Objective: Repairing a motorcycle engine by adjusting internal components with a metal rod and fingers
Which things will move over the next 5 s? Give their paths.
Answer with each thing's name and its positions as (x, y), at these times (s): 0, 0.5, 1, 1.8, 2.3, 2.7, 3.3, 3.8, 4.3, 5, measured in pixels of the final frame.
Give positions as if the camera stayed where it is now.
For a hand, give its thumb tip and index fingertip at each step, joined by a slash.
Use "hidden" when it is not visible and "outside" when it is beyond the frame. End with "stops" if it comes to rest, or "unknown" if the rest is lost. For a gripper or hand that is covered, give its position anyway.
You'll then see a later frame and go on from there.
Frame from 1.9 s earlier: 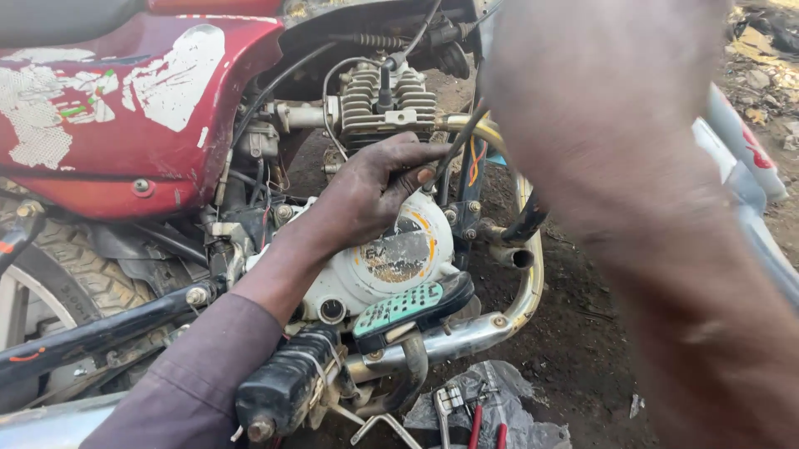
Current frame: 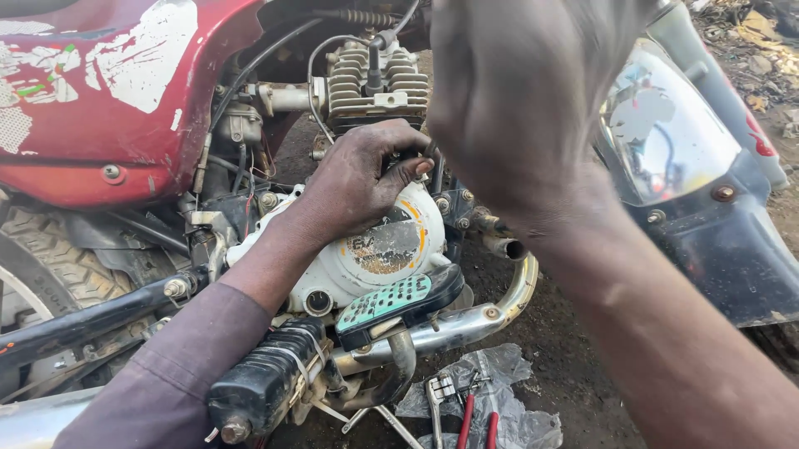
T-handle socket wrench: hidden (390, 87) (365, 9) (473, 97) (489, 20) (464, 92) (385, 58) (413, 38) (425, 34) (463, 59)
small brass-colored bolt: hidden hidden hidden (389, 158) (385, 156) (383, 160) (381, 162) (379, 163) (372, 142) (380, 163)
left hand: (429, 165)/(432, 159) (423, 171)/(421, 137) (435, 167)/(442, 165) (426, 168)/(440, 153) (426, 166)/(435, 150) (426, 171)/(436, 158) (427, 173)/(437, 164) (412, 167)/(439, 159) (416, 137)/(398, 163) (437, 152)/(467, 147)
right hand: (454, 17)/(431, 41) (389, 3)/(376, 59) (407, 36)/(417, 44) (485, 3)/(513, 14) outside outside/(469, 7) outside/(330, 78) (423, 26)/outside (360, 90)/outside (442, 110)/(464, 90)

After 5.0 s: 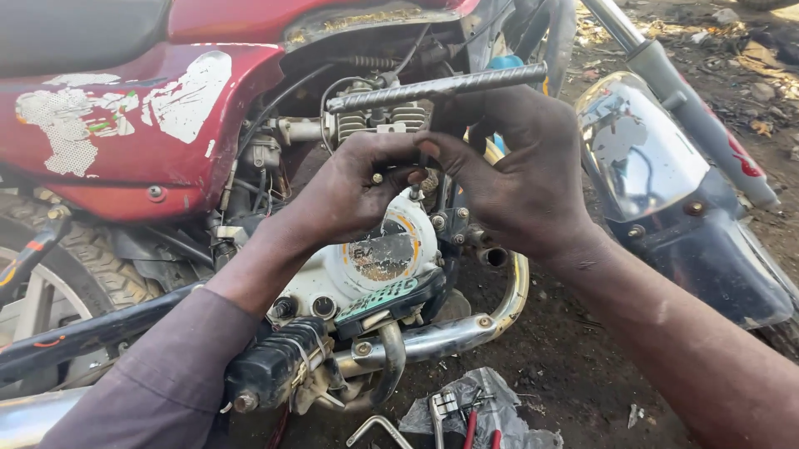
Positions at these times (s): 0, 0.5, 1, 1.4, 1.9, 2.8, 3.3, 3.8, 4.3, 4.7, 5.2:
T-handle socket wrench: (439, 95) (443, 122) (458, 124) (456, 121) (461, 123) (465, 159) (379, 132) (450, 122) (443, 130) (469, 140) (438, 126)
small brass-colored bolt: (377, 178) (381, 174) (384, 186) (385, 180) (392, 182) (394, 180) (395, 179) (387, 174) (390, 177) (390, 189) (382, 169)
left hand: (424, 169)/(449, 164) (443, 185)/(443, 175) (425, 179)/(422, 192) (436, 178)/(448, 184) (447, 197)/(439, 197) (427, 195)/(427, 198) (431, 177)/(445, 172) (423, 175)/(431, 174) (439, 181)/(437, 154) (429, 181)/(457, 180) (443, 185)/(428, 183)
right hand: (423, 134)/(439, 118) (398, 151)/(438, 149) (418, 153)/(422, 151) (491, 137)/(440, 81) (401, 112)/(472, 174) (472, 31)/(419, 109) (411, 102)/(420, 102) (507, 62)/(435, 83) (440, 171)/(434, 158) (434, 166)/(429, 153) (408, 164)/(439, 153)

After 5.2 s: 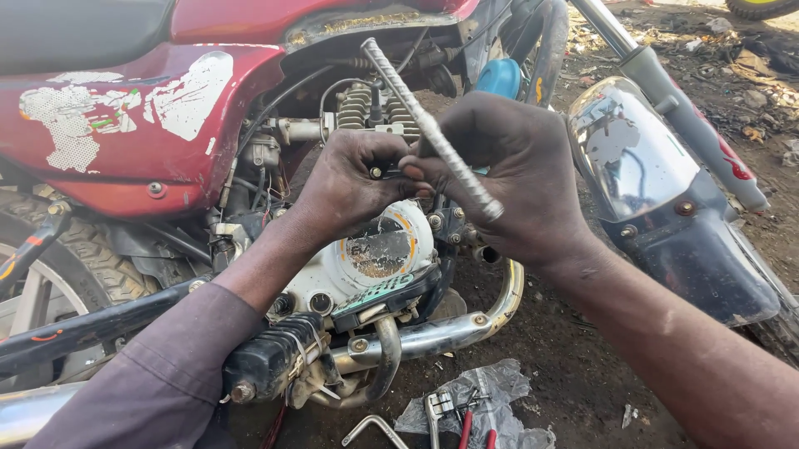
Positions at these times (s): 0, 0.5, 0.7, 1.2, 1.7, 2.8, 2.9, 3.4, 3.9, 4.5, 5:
T-handle socket wrench: (429, 131) (448, 146) (445, 138) (447, 134) (451, 127) (456, 132) (461, 150) (477, 143) (454, 115) (431, 118) (456, 116)
left hand: (436, 189)/(421, 187) (437, 193)/(435, 190) (438, 198)/(420, 187) (436, 183)/(433, 177) (424, 186)/(450, 162) (437, 192)/(415, 186) (437, 193)/(424, 180) (429, 183)/(441, 183) (434, 184)/(440, 170) (436, 195)/(411, 184) (434, 186)/(432, 180)
right hand: (400, 167)/(430, 157) (415, 181)/(415, 158) (402, 173)/(420, 156) (406, 175)/(417, 143) (424, 169)/(405, 160) (397, 170)/(426, 167) (393, 175)/(419, 170) (423, 168)/(410, 142) (419, 157)/(423, 146) (398, 170)/(416, 162) (410, 158)/(430, 168)

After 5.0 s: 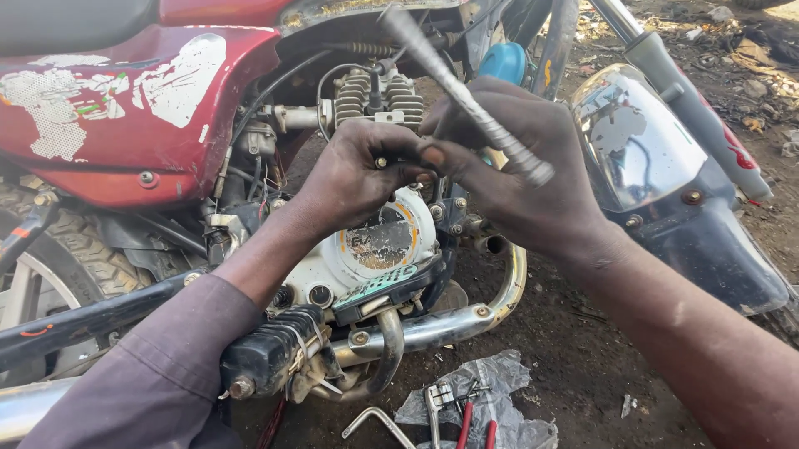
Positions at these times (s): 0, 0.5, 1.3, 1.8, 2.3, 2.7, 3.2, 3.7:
T-handle socket wrench: (462, 102) (473, 96) (475, 102) (453, 111) (462, 116) (462, 101) (457, 121) (457, 107)
left hand: (438, 177)/(435, 170) (434, 171)/(452, 168) (433, 171)/(450, 160) (446, 181)/(427, 165) (436, 169)/(398, 182) (442, 187)/(449, 147) (440, 177)/(426, 175) (428, 175)/(431, 179)
right hand: (416, 146)/(436, 157) (446, 144)/(435, 145) (438, 146)/(420, 142) (417, 149)/(437, 147) (406, 167)/(423, 153) (414, 150)/(429, 150) (411, 168)/(433, 157) (430, 163)/(425, 154)

